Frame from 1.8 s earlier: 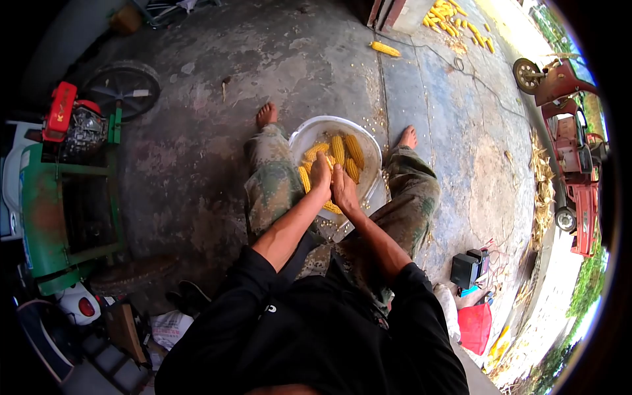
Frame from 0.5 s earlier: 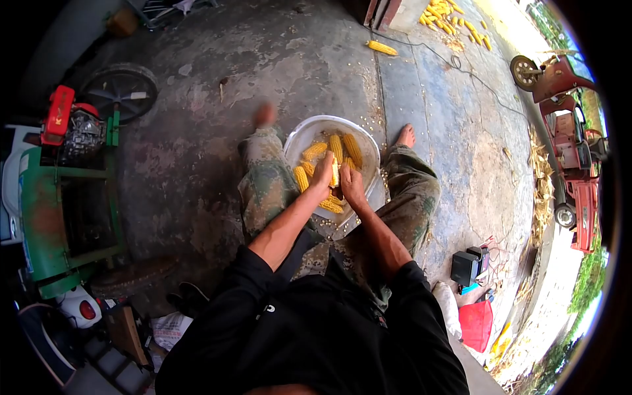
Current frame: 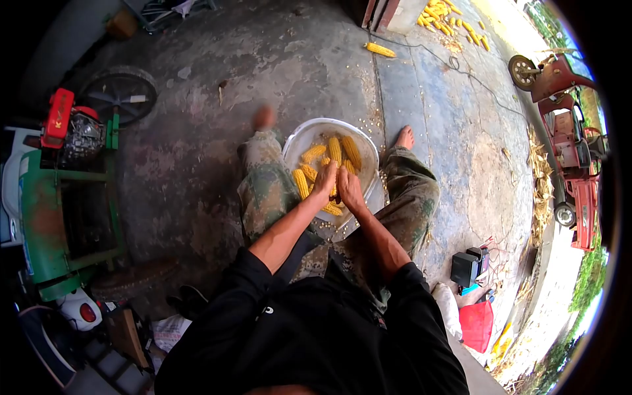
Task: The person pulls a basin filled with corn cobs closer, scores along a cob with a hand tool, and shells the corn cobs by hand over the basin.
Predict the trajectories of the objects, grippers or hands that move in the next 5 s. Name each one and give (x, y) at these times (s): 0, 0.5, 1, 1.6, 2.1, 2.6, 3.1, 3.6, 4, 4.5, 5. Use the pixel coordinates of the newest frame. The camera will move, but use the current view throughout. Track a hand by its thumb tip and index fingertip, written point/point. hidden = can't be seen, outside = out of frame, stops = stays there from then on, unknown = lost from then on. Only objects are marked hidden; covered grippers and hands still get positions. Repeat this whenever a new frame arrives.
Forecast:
left hand: (333, 160)/(337, 161) (334, 160)/(342, 166) (316, 150)/(326, 158) (335, 161)/(332, 166) (330, 157)/(337, 163) (329, 157)/(334, 157) (327, 152)/(335, 157) (326, 155)/(339, 161) (321, 155)/(334, 159) stops
right hand: (343, 166)/(337, 179) (344, 164)/(338, 180) (353, 159)/(347, 154) (340, 169)/(331, 171) (342, 167)/(338, 176) (349, 163)/(340, 167) (339, 164)/(331, 178) (343, 165)/(335, 181) (334, 168)/(331, 175) (340, 167)/(333, 178) (335, 167)/(331, 182)

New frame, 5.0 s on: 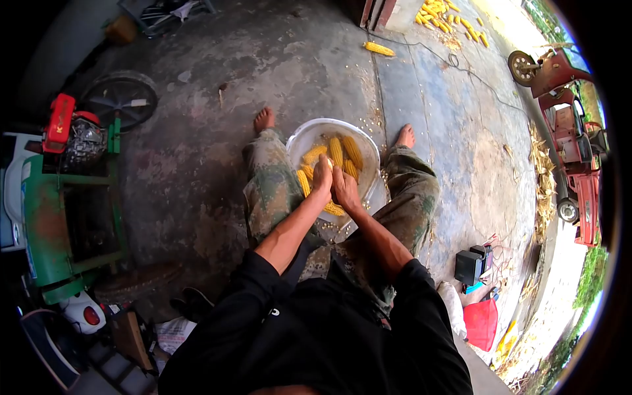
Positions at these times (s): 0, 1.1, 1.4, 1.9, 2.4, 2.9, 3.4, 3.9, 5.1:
left hand: (320, 155)/(332, 162) (327, 153)/(337, 161) (334, 155)/(338, 157) (334, 155)/(342, 159) (331, 153)/(341, 163) (324, 153)/(332, 158) (343, 170)/(340, 156) (344, 173)/(339, 162) (344, 172)/(346, 157)
right hand: (336, 167)/(332, 182) (344, 167)/(335, 177) (341, 166)/(336, 172) (343, 163)/(336, 172) (348, 164)/(343, 174) (359, 160)/(353, 159) (349, 160)/(340, 170) stops

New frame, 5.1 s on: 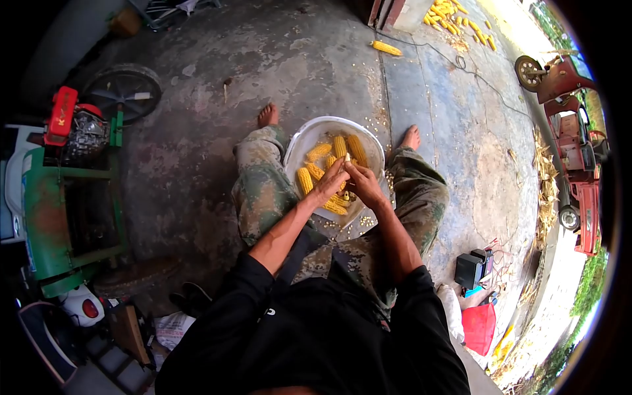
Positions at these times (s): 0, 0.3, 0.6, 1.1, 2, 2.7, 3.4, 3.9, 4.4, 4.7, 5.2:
left hand: (348, 172)/(350, 156) (349, 178)/(345, 161) (348, 174)/(343, 157) (345, 160)/(345, 154) (329, 151)/(337, 161) (327, 150)/(339, 160) (330, 154)/(342, 163) (332, 155)/(337, 158) (333, 154)/(342, 162) (331, 152)/(338, 161) (325, 149)/(330, 154)
right hand: (350, 163)/(341, 171) (350, 165)/(340, 171) (342, 178)/(342, 168) (356, 158)/(349, 159) (338, 172)/(338, 177) (345, 165)/(335, 173) (350, 163)/(336, 180) (346, 165)/(336, 182) (341, 167)/(335, 177) (344, 168)/(336, 179) (345, 168)/(348, 161)

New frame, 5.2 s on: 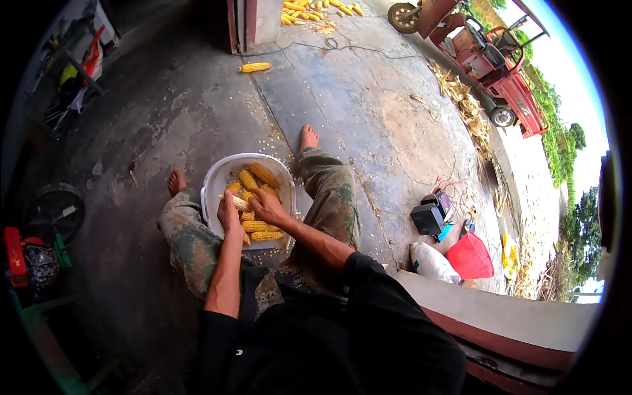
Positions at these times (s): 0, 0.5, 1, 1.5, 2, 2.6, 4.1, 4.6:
pale, mostly shelled corn cob: (239, 203) (246, 202) (260, 178) (344, 173) hidden hidden hidden hidden
screwdriver with black and yellow handle: hidden hidden hidden (268, 210) (268, 210) (268, 210) (267, 211) (267, 195)
left hand: (225, 192)/(234, 193) (235, 193)/(241, 195) (232, 191)/(229, 189) (231, 196)/(228, 193) (219, 188)/(217, 182) (188, 162)/(187, 159) (195, 152)/(198, 149) (214, 162)/(215, 160)
right hand: (250, 200)/(251, 192) (247, 206)/(250, 212) (260, 184)/(259, 190) (371, 168)/(365, 163) (448, 136)/(446, 132) (266, 202)/(269, 202) (257, 204)/(269, 190) (259, 181)/(262, 195)

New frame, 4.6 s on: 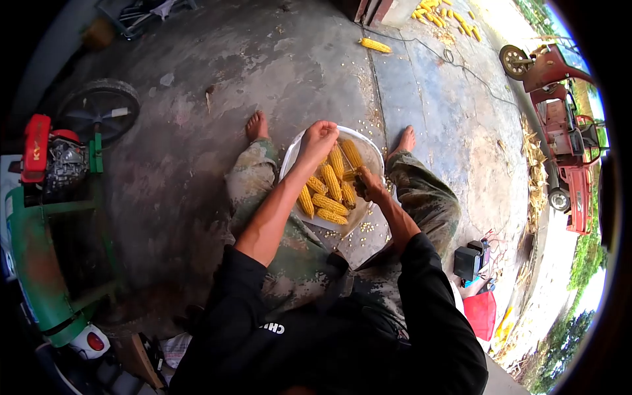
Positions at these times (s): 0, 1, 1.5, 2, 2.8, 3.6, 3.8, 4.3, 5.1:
screwdriver with black and yellow handle: (359, 182) (320, 189) (353, 197) (374, 217) (375, 214) (395, 205) (377, 220) (370, 245) (350, 241)
yellow corn cob: (316, 185) (316, 186) (341, 171) (343, 191) (349, 206) (337, 199) (334, 194) (323, 185) (322, 183)
left hand: (336, 130)/(335, 128) (320, 124)/(319, 120) (330, 141)/(328, 138) (345, 188)/(354, 188) (357, 208)/(360, 203) (338, 188)/(349, 195) (329, 182)/(343, 189) (313, 177)/(331, 177) (312, 175)/(330, 183)
right hand: (360, 166)/(356, 181) (316, 184)/(319, 179) (336, 188)/(341, 185) (372, 211)/(367, 205) (372, 207)/(367, 214) (400, 188)/(392, 196) (378, 206)/(374, 204) (373, 251)/(367, 235) (354, 253)/(350, 235)

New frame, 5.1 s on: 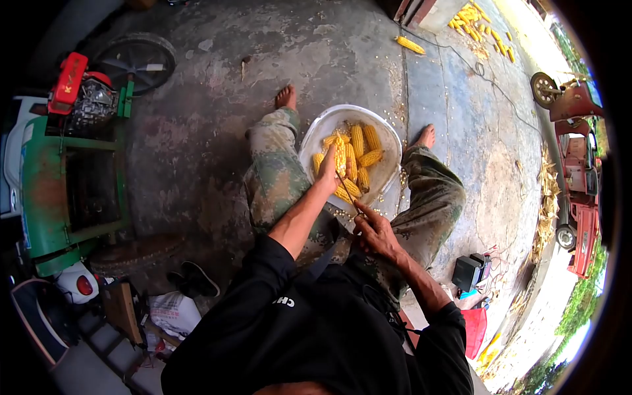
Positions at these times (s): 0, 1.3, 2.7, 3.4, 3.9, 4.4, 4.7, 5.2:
screwdriver with black and yellow handle: (357, 210) (355, 207) (356, 179) (354, 173) (353, 173) (351, 177) (350, 176) (350, 167)
left hand: (332, 145)/(348, 157) (332, 150)/(341, 161) (335, 159)/(343, 166) (335, 159)/(344, 164) (335, 157)/(343, 164) (336, 155)/(342, 165) (334, 156)/(340, 167) (330, 157)/(341, 165)
right hand: (359, 220)/(359, 204) (355, 208)/(353, 200) (359, 182)/(358, 179) (354, 175)/(353, 173) (352, 175)/(351, 173) (351, 174)/(351, 174) (348, 176)/(348, 176) (350, 166)/(353, 162)

